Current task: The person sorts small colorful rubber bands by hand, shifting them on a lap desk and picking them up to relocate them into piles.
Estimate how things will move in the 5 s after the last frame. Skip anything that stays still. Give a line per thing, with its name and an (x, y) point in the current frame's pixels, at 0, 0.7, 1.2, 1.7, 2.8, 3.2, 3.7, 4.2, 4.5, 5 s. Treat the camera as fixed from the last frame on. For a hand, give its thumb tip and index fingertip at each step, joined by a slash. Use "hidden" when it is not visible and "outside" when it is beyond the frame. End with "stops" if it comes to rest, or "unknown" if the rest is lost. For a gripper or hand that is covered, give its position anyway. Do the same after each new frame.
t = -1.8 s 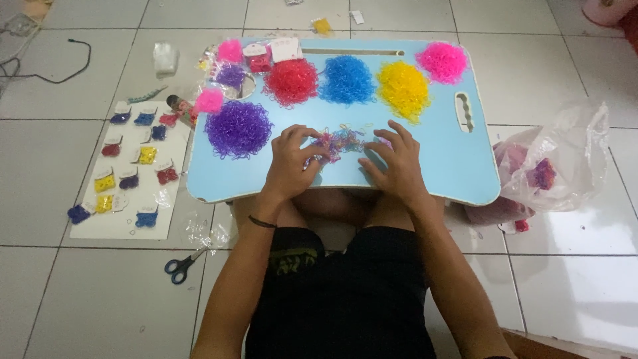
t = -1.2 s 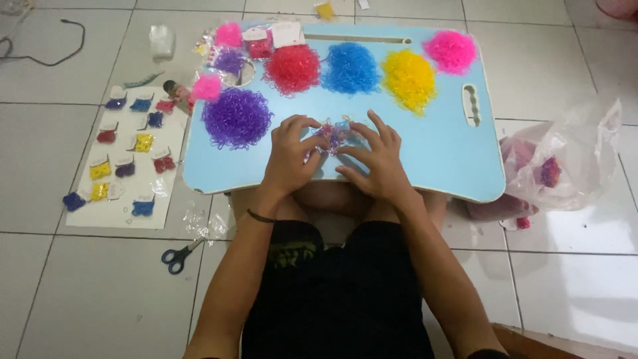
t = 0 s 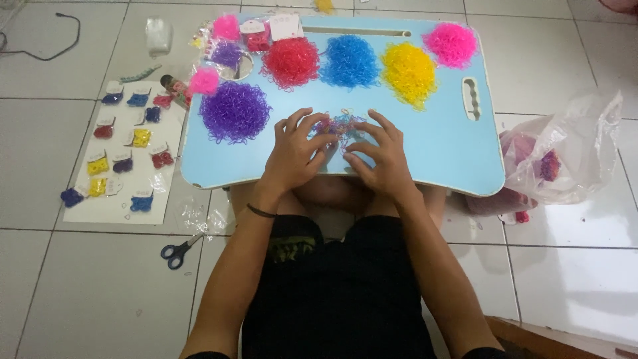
left hand: (323, 146)/(337, 142) (319, 146)/(336, 141) (317, 145)/(333, 143) (317, 142)/(330, 138) (311, 141)/(321, 146) (311, 141)/(326, 138) (312, 144)/(327, 147) (321, 144)/(329, 142) (324, 142)/(325, 143) (326, 142)/(326, 143)
right hand: (343, 156)/(347, 154) (339, 157)/(340, 150) (336, 159)/(340, 142) (334, 162)/(340, 147) (331, 167)/(335, 144) (332, 171)/(330, 146) stops

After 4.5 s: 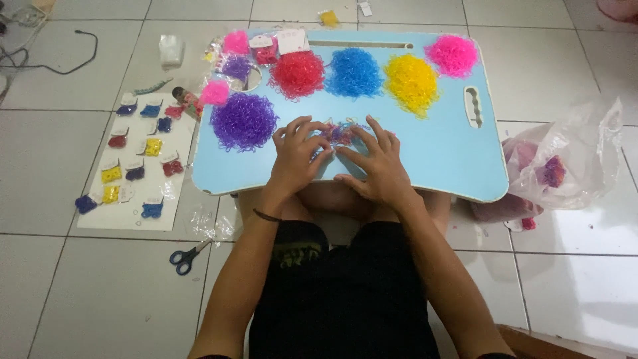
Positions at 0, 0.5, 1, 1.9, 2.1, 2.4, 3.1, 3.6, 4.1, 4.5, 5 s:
left hand: (329, 149)/(330, 151) (331, 149)/(331, 151) (328, 144)/(327, 146) (330, 151)/(333, 150) (330, 153)/(334, 153) (334, 154)/(331, 156) (328, 145)/(326, 146) (328, 150)/(329, 139) (338, 146)/(337, 129) (368, 151)/(368, 131) (317, 127)/(316, 113)
right hand: (334, 178)/(336, 150) (335, 179)/(333, 154) (335, 181)/(335, 155) (336, 178)/(337, 161) (337, 178)/(337, 162) (337, 176)/(337, 161) (336, 178)/(336, 153) (338, 174)/(339, 146) (352, 157)/(350, 143) (363, 158)/(364, 148) (371, 150)/(375, 154)

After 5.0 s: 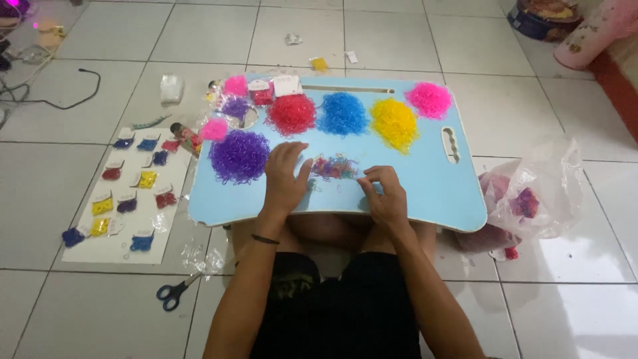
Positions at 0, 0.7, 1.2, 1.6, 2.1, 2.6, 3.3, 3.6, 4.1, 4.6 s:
small clump of pink rubber bands: (380, 170) (380, 170) (380, 170) (380, 170) hidden hidden (409, 151) (442, 84) (440, 77) hidden
left hand: (310, 158)/(309, 145) (309, 158)/(310, 148) (311, 160)/(312, 149) (310, 161)/(311, 150) (311, 164)/(312, 152) (309, 163)/(311, 153) (307, 162)/(312, 159) (305, 165)/(305, 156) stops
right hand: (360, 180)/(364, 184) (344, 179)/(344, 186) (333, 201)/(329, 189) (377, 195)/(379, 181) (380, 184)/(374, 177) (395, 196)/(388, 192) (410, 150)/(410, 148) (445, 80)/(443, 80) (443, 74)/(442, 70) (456, 78)/(454, 74)

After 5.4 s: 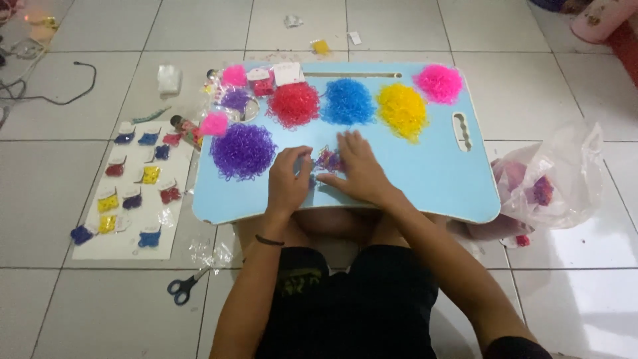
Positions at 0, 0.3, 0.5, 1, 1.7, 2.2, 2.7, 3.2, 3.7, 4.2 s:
mixed-color bunch of rubber bands: (330, 161) (311, 168) hidden hidden hidden hidden hidden hidden hidden (342, 164)
left hand: (308, 156)/(314, 150) (301, 155)/(308, 149) (303, 155)/(309, 149) (329, 164)/(328, 149) (390, 179)/(381, 149) (391, 183)/(390, 166) (386, 193)/(387, 166) (377, 185)/(380, 161) (374, 180)/(370, 149) (391, 190)/(380, 157)
right hand: (320, 179)/(337, 136) (303, 181)/(304, 158) (308, 175)/(305, 162) (341, 181)/(336, 166) (390, 149)/(379, 130) (413, 144)/(400, 128) (407, 142)/(395, 131) (408, 142)/(394, 131) (408, 140)/(394, 130) (399, 143)/(388, 134)

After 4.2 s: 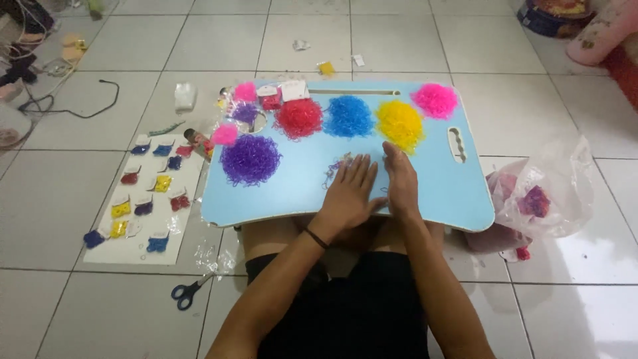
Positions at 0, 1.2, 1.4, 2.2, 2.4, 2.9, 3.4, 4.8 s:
mixed-color bunch of rubber bands: (341, 172) (356, 178) (355, 177) (340, 177) (339, 176) (349, 177) (338, 177) (341, 176)
left hand: (388, 197)/(377, 166) (353, 177)/(341, 152) (347, 174)/(337, 150) (384, 184)/(380, 158) (385, 188)/(383, 160) (325, 162)/(325, 145) (328, 171)/(334, 158) (332, 172)/(334, 155)
right hand: (395, 152)/(385, 144) (401, 148)/(384, 141) (400, 148)/(383, 141) (403, 153)/(384, 145) (401, 154)/(383, 145) (399, 152)/(382, 144) (337, 185)/(344, 156) (340, 181)/(346, 152)

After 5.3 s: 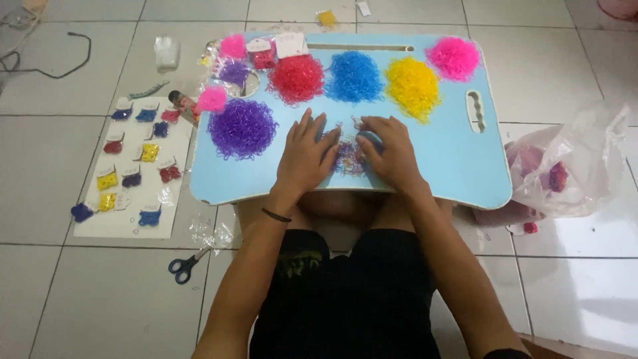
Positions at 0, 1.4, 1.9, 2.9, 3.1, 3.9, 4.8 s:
mixed-color bunch of rubber bands: (348, 157) (348, 157) (348, 157) (342, 154) (352, 163) (319, 150) (331, 148)
left hand: (337, 146)/(339, 130) (336, 139)/(338, 125) (335, 138)/(338, 124) (376, 174)/(382, 152) (360, 165)/(356, 152) (308, 133)/(312, 117) (316, 135)/(315, 122)
right hand: (361, 140)/(360, 125) (387, 120)/(380, 119) (366, 131)/(358, 128) (389, 171)/(391, 158) (388, 169)/(390, 156) (303, 155)/(316, 121) (356, 130)/(355, 115)

